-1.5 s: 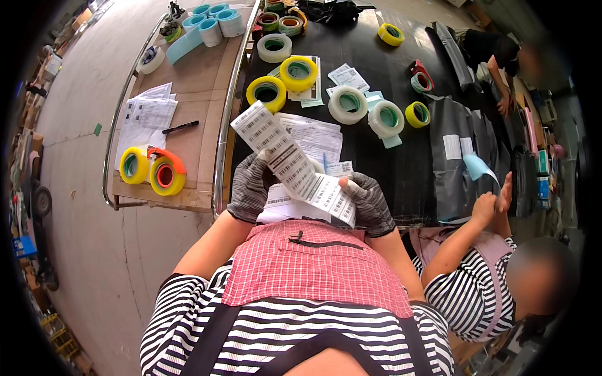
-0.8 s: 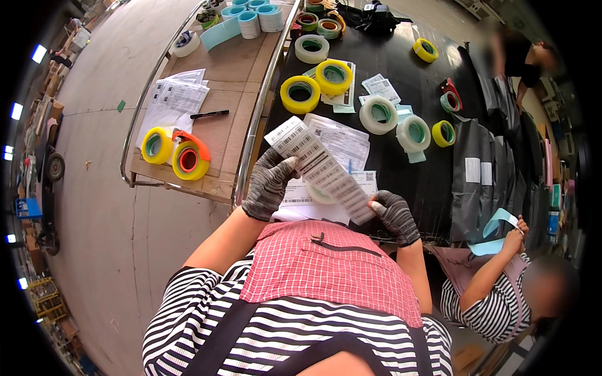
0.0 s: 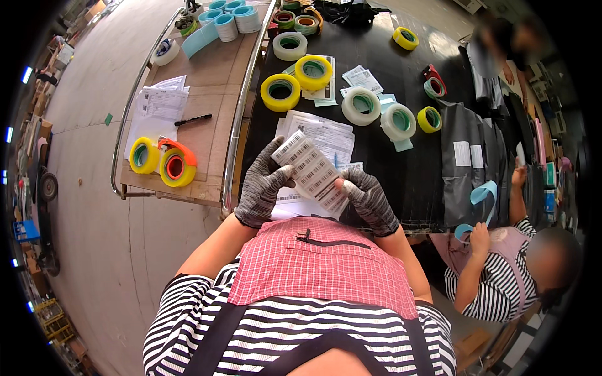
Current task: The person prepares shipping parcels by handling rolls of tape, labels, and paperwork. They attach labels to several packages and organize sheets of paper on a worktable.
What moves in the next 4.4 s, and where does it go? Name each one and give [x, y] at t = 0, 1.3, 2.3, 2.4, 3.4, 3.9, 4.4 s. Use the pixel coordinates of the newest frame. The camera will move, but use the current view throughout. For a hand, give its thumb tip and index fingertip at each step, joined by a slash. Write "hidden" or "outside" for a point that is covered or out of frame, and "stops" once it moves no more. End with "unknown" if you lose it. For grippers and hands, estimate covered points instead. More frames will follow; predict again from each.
clear tape roll: [314, 176] [314, 176] [314, 176] [314, 176] [317, 187] [309, 189] [309, 189]
barcode label strip: [313, 173] [337, 208] [349, 197] [345, 196] [343, 193] [343, 191] [331, 188]
left hand: [292, 168]/[284, 140] [328, 200]/[328, 195] [297, 149]/[289, 159] [296, 148]/[289, 159] [305, 155]/[308, 153] [325, 173]/[325, 171] [310, 178]/[316, 161]
right hand: [340, 184]/[335, 185] [341, 192]/[332, 196] [332, 176]/[342, 179] [329, 177]/[341, 179] [330, 185]/[340, 182] [342, 159]/[342, 164] [348, 191]/[345, 188]

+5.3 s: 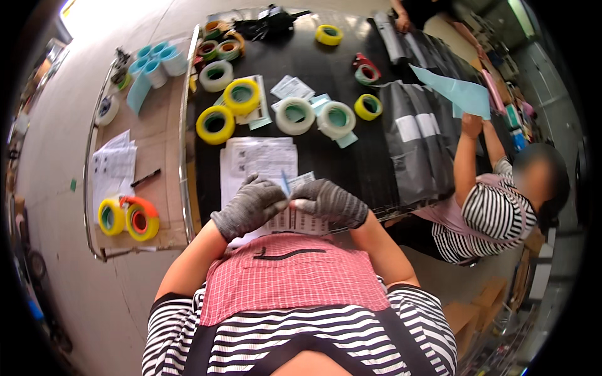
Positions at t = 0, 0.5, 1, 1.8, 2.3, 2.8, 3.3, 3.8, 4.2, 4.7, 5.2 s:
barcode label strip: [297, 220] [294, 225] [296, 226] [307, 210] [305, 217] [301, 217] [296, 215] [291, 214] [282, 215] stops
torn barcode label piece: hidden hidden hidden [267, 209] [242, 197] [233, 204] [250, 196] [237, 199] stops
left hand: [283, 210]/[285, 199] [286, 212]/[288, 207] [283, 212]/[284, 207] [273, 191]/[266, 195] [236, 178]/[237, 185] [230, 193]/[231, 194] [252, 191]/[250, 188] [277, 206]/[276, 196] [274, 212]/[273, 206] [269, 208]/[269, 204] [267, 207]/[267, 206]
right hand: [295, 207]/[291, 204] [295, 207]/[289, 209] [291, 206]/[285, 210] [296, 192]/[294, 199] [279, 202]/[290, 197] [282, 203]/[290, 198] [278, 203]/[290, 199] [280, 191]/[280, 181] [278, 198]/[277, 188] [279, 200]/[281, 197] [278, 201]/[281, 200]

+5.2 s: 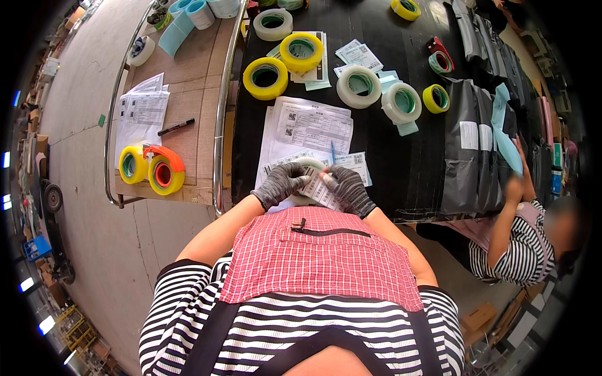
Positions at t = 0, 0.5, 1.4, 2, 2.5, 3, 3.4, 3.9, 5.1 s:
barcode label strip: [320, 189] [316, 188] [344, 165] [326, 164] [330, 174] [331, 195] [324, 182] [320, 173] [356, 161]
left hand: [308, 180]/[308, 177] [302, 177]/[300, 176] [296, 156]/[299, 153] [311, 156]/[311, 161] [315, 180]/[313, 155] [315, 200]/[319, 191] [309, 191]/[311, 183] [307, 185]/[310, 178] [299, 173]/[295, 153]
right hand: [322, 176]/[324, 174] [318, 176]/[319, 174] [360, 172]/[357, 173] [350, 174]/[346, 175] [356, 183]/[355, 177] [349, 194]/[348, 181] [343, 183]/[336, 180] [336, 175]/[327, 172] [362, 169]/[355, 162]

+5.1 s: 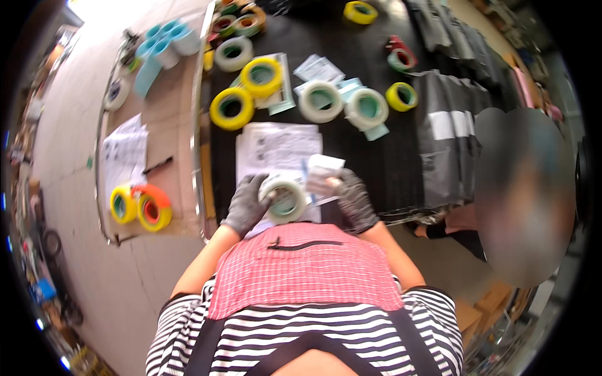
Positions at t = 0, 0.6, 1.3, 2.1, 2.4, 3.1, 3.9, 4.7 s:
clear tape roll: [284, 198] [273, 200] [283, 199] [293, 207] stops
barcode label strip: [324, 175] [311, 189] [323, 180] hidden hidden hidden hidden hidden
left hand: [272, 196]/[265, 178] [264, 197]/[262, 184] [269, 194]/[262, 184] [251, 194]/[248, 181] [242, 186]/[238, 173] [344, 264]/[349, 251] [326, 275]/[329, 268] [423, 327]/[423, 321]
right hand: [330, 181]/[323, 176] [318, 187]/[316, 182] [329, 180]/[332, 174] [346, 256]/[349, 251] [354, 269]/[356, 263] [374, 295]/[374, 290] [372, 313]/[371, 309] [441, 327]/[439, 326]

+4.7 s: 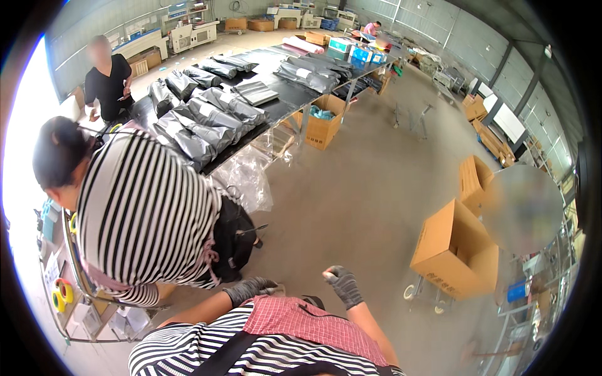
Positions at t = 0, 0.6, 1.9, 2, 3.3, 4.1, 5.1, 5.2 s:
left hand: [273, 290]/[276, 285] [318, 216]/[315, 211] [167, 369]/[166, 365] [164, 370]/[162, 366] [94, 279]/[94, 274] [106, 278]/[105, 267] stops
right hand: [326, 274]/[327, 275] [376, 259]/[377, 261] [157, 304]/[161, 304] [149, 298]/[153, 299] [118, 291]/[123, 292] [107, 234]/[107, 232] [124, 216]/[129, 209] [123, 216]/[128, 210]

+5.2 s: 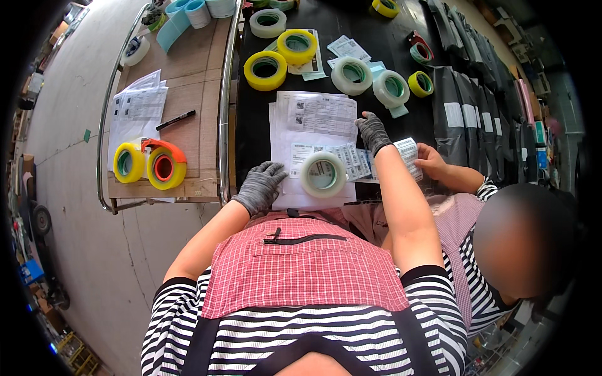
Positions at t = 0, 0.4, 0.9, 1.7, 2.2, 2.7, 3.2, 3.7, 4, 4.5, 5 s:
clear tape roll: [323, 174] [323, 174] [323, 174] [324, 174] [392, 150] [411, 155] [411, 154] [409, 149] stops
printed order sheet with QR codes: [318, 143] [318, 143] [318, 143] [315, 145] [380, 128] [401, 136] [408, 133] [407, 125] stops
white shipping label: [361, 165] [361, 165] [361, 165] [373, 164] hidden hidden hidden hidden hidden hidden hidden
mostly blank white sheets: hidden hidden hidden [313, 143] [313, 143] [313, 143] [313, 143] [313, 143] [311, 138] [301, 165] [313, 166]
left hand: [278, 189]/[285, 172] [275, 188]/[283, 173] [275, 188]/[282, 172] [272, 186]/[281, 168] [273, 186]/[280, 169] [273, 188]/[280, 170] [274, 185]/[280, 167] [277, 179]/[282, 163] [276, 177]/[279, 158] [279, 160]/[280, 151] [281, 165]/[285, 158]
right hand: [355, 121]/[362, 115] [348, 147]/[351, 140] [337, 154]/[343, 141] [330, 169]/[336, 148] [398, 146]/[402, 128] [416, 150]/[419, 132] [425, 147]/[430, 132] [347, 116]/[359, 111] [340, 125]/[342, 117] [338, 170]/[338, 168] [357, 126]/[347, 131]

